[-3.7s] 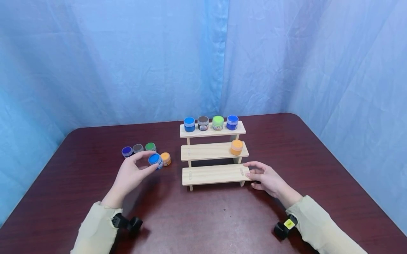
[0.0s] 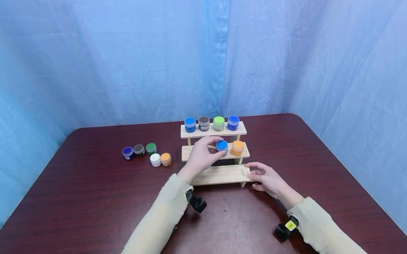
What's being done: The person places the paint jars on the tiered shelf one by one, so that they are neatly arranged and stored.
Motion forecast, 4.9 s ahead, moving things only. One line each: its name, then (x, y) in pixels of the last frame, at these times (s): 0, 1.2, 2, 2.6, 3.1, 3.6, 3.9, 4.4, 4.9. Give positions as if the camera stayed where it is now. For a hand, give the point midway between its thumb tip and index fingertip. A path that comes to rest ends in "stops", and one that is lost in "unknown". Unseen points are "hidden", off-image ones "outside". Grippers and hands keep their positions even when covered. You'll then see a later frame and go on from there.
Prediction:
left hand: (228, 145) (228, 145) (221, 144) (206, 146) (192, 146) (175, 148) (166, 150) (160, 153) (160, 155)

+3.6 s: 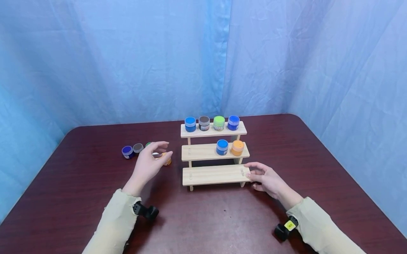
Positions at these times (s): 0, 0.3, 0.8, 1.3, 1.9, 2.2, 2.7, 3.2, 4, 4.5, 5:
white paint jar: (155, 159) (155, 159) (155, 159) (155, 158) (155, 158) (155, 158) (155, 158) (155, 158) (153, 153) (155, 150) (163, 146)
left hand: (175, 148) (166, 149) (160, 153) (160, 155) (162, 155) (162, 155) (161, 156) (161, 156) (157, 151) (161, 148) (168, 144)

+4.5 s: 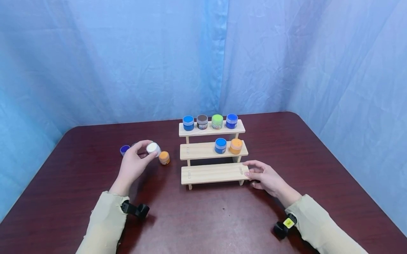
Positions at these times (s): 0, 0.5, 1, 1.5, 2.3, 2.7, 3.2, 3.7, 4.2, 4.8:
white paint jar: (153, 150) (161, 146) (173, 141) (187, 138) (198, 141) (202, 143) (203, 145) stops
left hand: (159, 147) (166, 143) (178, 138) (192, 136) (204, 139) (208, 141) stops

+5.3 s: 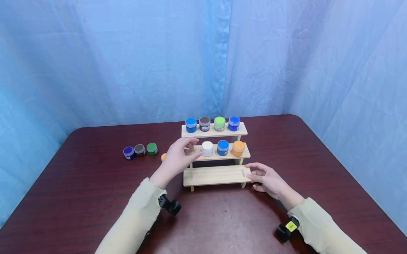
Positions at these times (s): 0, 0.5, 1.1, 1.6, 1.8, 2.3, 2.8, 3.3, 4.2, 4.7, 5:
left hand: (204, 146) (195, 147) (182, 147) (172, 149) (171, 149) (170, 150) (171, 152) stops

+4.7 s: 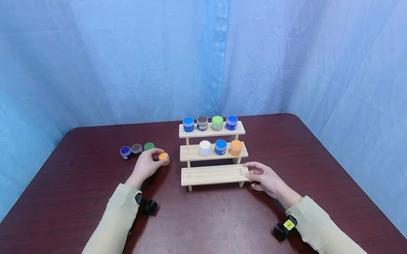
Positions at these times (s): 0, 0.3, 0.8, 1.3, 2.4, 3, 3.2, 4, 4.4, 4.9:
orange paint jar: (164, 159) (164, 159) (164, 158) (164, 157) (173, 150) (183, 149) (185, 148) (188, 149) stops
left hand: (170, 156) (169, 155) (170, 154) (169, 155) (179, 147) (190, 146) (191, 145) (195, 146) stops

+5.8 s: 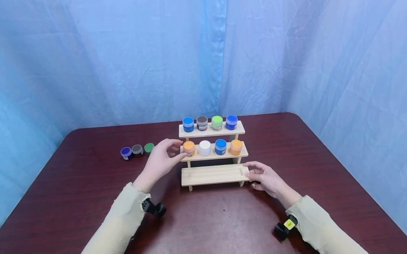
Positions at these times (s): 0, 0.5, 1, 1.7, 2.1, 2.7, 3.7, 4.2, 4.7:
left hand: (188, 148) (171, 149) (148, 150) (130, 149) (126, 150) (127, 151) stops

